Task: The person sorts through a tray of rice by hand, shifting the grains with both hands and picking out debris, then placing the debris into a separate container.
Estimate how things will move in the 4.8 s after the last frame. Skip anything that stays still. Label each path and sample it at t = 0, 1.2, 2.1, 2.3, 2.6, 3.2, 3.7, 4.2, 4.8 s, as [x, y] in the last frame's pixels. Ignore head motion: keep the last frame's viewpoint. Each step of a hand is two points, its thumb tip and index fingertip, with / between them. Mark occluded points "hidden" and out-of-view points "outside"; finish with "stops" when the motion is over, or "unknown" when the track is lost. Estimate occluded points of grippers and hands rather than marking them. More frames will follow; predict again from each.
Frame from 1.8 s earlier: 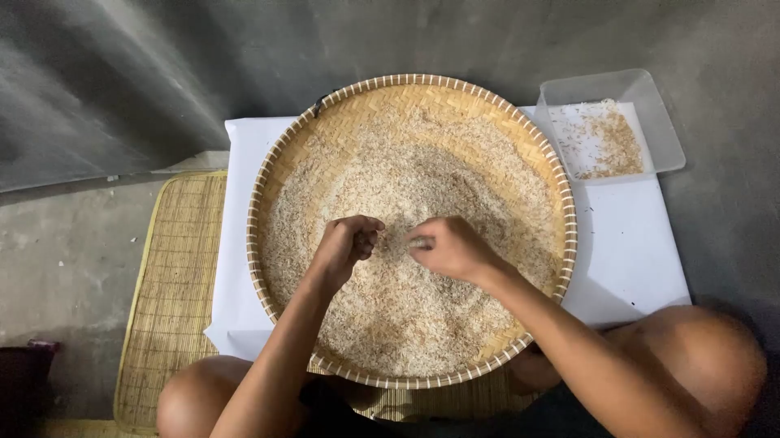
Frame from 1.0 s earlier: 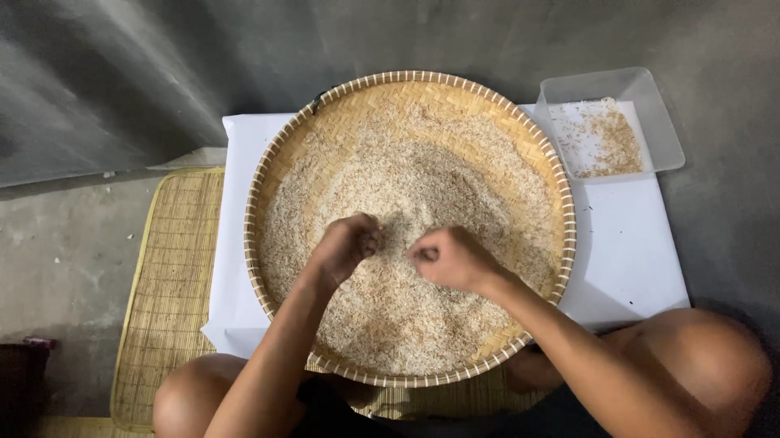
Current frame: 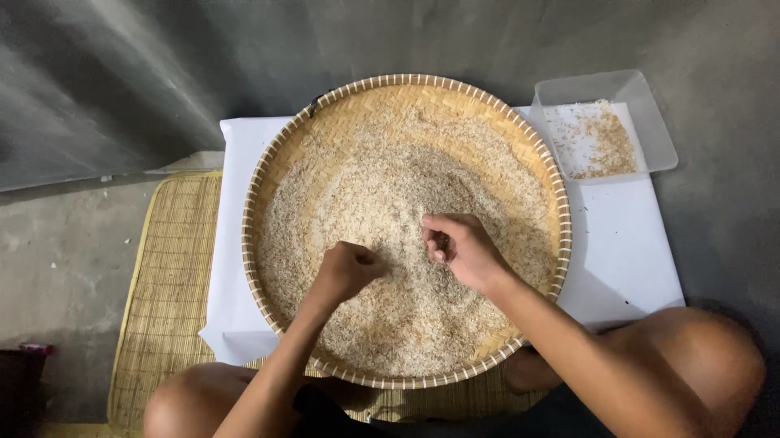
left hand: [387, 272]/[382, 271] [538, 64]/[522, 75] [364, 177]/[379, 166] [361, 178]/[388, 166] [357, 189]/[368, 189] [370, 287]/[411, 228] [351, 234]/[348, 178] [335, 245]/[293, 215] [343, 235]/[311, 225]
right hand: [426, 217]/[427, 236] [651, 45]/[630, 55] [444, 175]/[432, 165] [437, 177]/[429, 168] [451, 186]/[444, 186] [436, 279]/[410, 233] [458, 208]/[448, 170] [471, 222]/[489, 189] [461, 215]/[472, 202]

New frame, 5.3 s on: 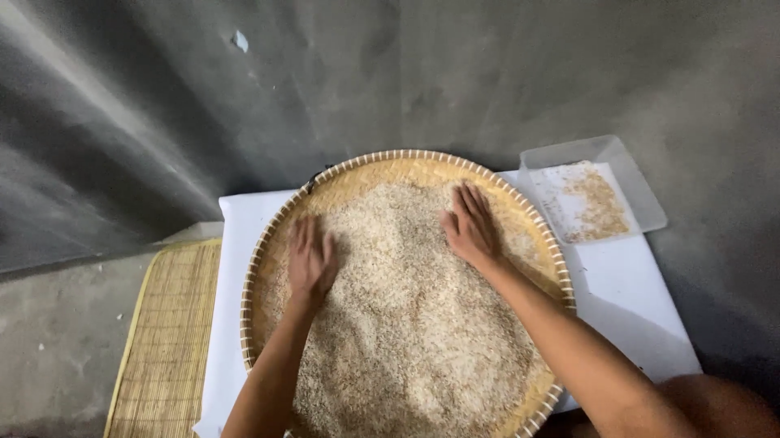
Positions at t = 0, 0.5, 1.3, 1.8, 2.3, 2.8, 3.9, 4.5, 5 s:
left hand: [331, 232]/[313, 215] [344, 218]/[368, 223] [384, 372]/[422, 335] [366, 273]/[363, 233] [400, 299]/[377, 259] [392, 276]/[374, 256] [396, 283]/[401, 283] [395, 298]/[390, 295] [373, 283]/[382, 283]
right hand: [443, 211]/[454, 189] [418, 207]/[410, 207] [451, 385]/[411, 313] [433, 258]/[423, 223] [421, 282]/[425, 255] [433, 268]/[439, 246] [421, 298]/[418, 292] [443, 272]/[435, 268] [425, 294]/[419, 292]

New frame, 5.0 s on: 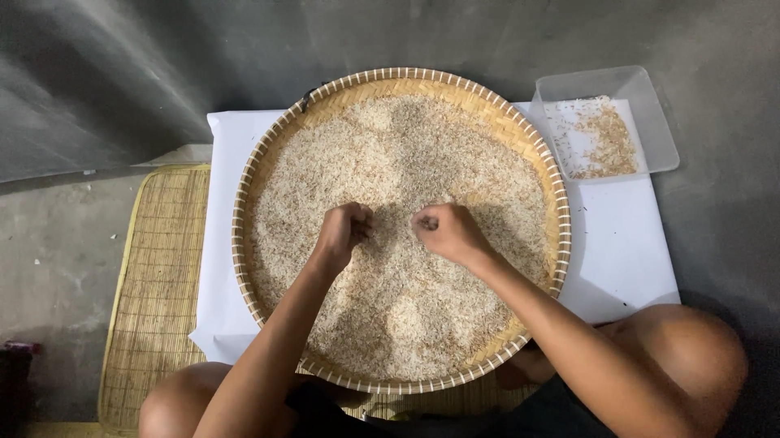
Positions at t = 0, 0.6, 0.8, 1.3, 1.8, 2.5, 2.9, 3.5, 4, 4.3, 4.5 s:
left hand: [365, 216]/[374, 216] [383, 238]/[384, 237] [380, 229]/[385, 229] [385, 233]/[380, 230] [372, 227]/[378, 227] [369, 215]/[375, 214] [393, 239]/[391, 236] [389, 227]/[390, 224] [372, 194]/[381, 202] [389, 204]/[380, 213] [382, 197]/[382, 206]
right hand: [418, 228]/[412, 226] [429, 212]/[420, 208] [409, 223]/[400, 222] [423, 212]/[416, 212] [412, 226]/[405, 224] [414, 215]/[410, 217] [418, 211]/[409, 209] [420, 215]/[410, 213] [423, 210]/[411, 203] stops

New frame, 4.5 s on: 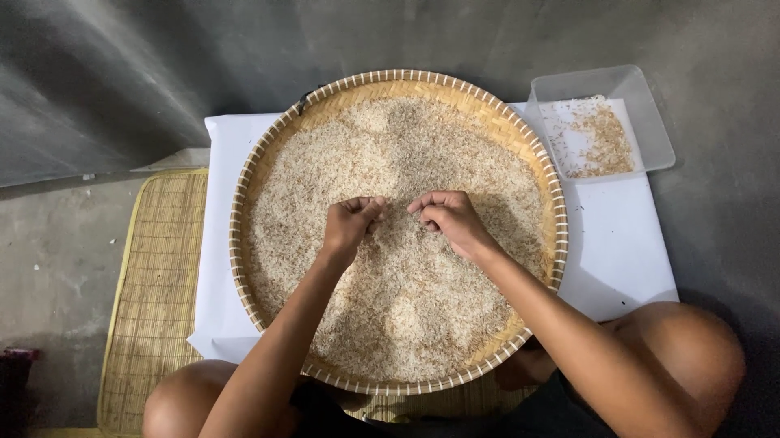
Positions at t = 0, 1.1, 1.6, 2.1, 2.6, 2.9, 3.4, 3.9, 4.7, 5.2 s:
left hand: [381, 200]/[381, 209] [387, 203]/[389, 205] [356, 196]/[363, 201] [368, 227]/[365, 225] [376, 238]/[374, 237] [361, 210]/[364, 211] [393, 246]/[393, 242] [383, 212]/[387, 214] [378, 215]/[378, 208] [358, 200]/[364, 201]
right hand: [423, 218]/[408, 207] [416, 208]/[409, 206] [400, 215]/[398, 211] [437, 220]/[426, 209] [415, 235]/[404, 227] [397, 246]/[397, 242] [422, 233]/[417, 235] [446, 204]/[440, 196] [425, 203]/[418, 199] [417, 210]/[408, 205]

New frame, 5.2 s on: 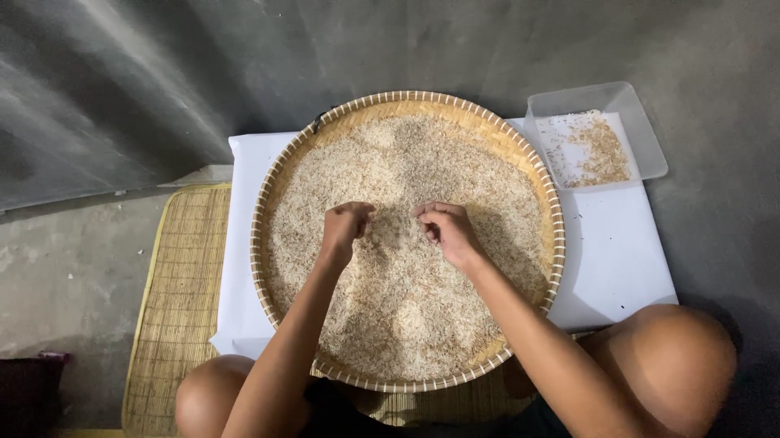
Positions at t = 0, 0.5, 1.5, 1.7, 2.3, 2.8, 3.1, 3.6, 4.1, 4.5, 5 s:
left hand: [368, 209]/[373, 210] [365, 201]/[375, 203] [403, 225]/[399, 220] [377, 204]/[379, 207] [398, 238]/[397, 233] [383, 215]/[383, 216] [386, 221]/[383, 222] [402, 230]/[404, 224] [381, 217]/[386, 217] [390, 230]/[389, 226] [398, 242]/[394, 239]
right hand: [422, 217]/[414, 212] [422, 218]/[414, 211] [419, 224]/[414, 216] [409, 228]/[407, 222] [414, 233]/[407, 227] [429, 213]/[421, 212] [422, 215]/[415, 213] [423, 217]/[417, 214] [411, 239]/[408, 237] [432, 232]/[426, 229] [443, 214]/[438, 212]

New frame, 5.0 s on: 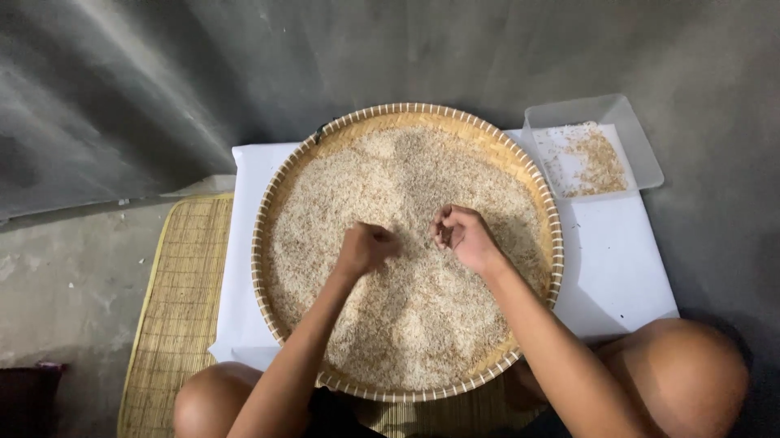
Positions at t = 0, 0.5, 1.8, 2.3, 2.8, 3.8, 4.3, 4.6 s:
left hand: [399, 246]/[395, 243] [383, 234]/[384, 234] [375, 261]/[366, 256] [373, 236]/[383, 236] [408, 264]/[409, 259] [470, 138]/[474, 153] [411, 127]/[396, 124] [337, 173]/[331, 164]
right hand: [444, 218]/[439, 216] [415, 252]/[416, 250] [429, 257]/[418, 253] [435, 245]/[429, 243] [429, 281]/[432, 287] [543, 165]/[541, 166] [535, 154]/[525, 143] [459, 175]/[477, 146]

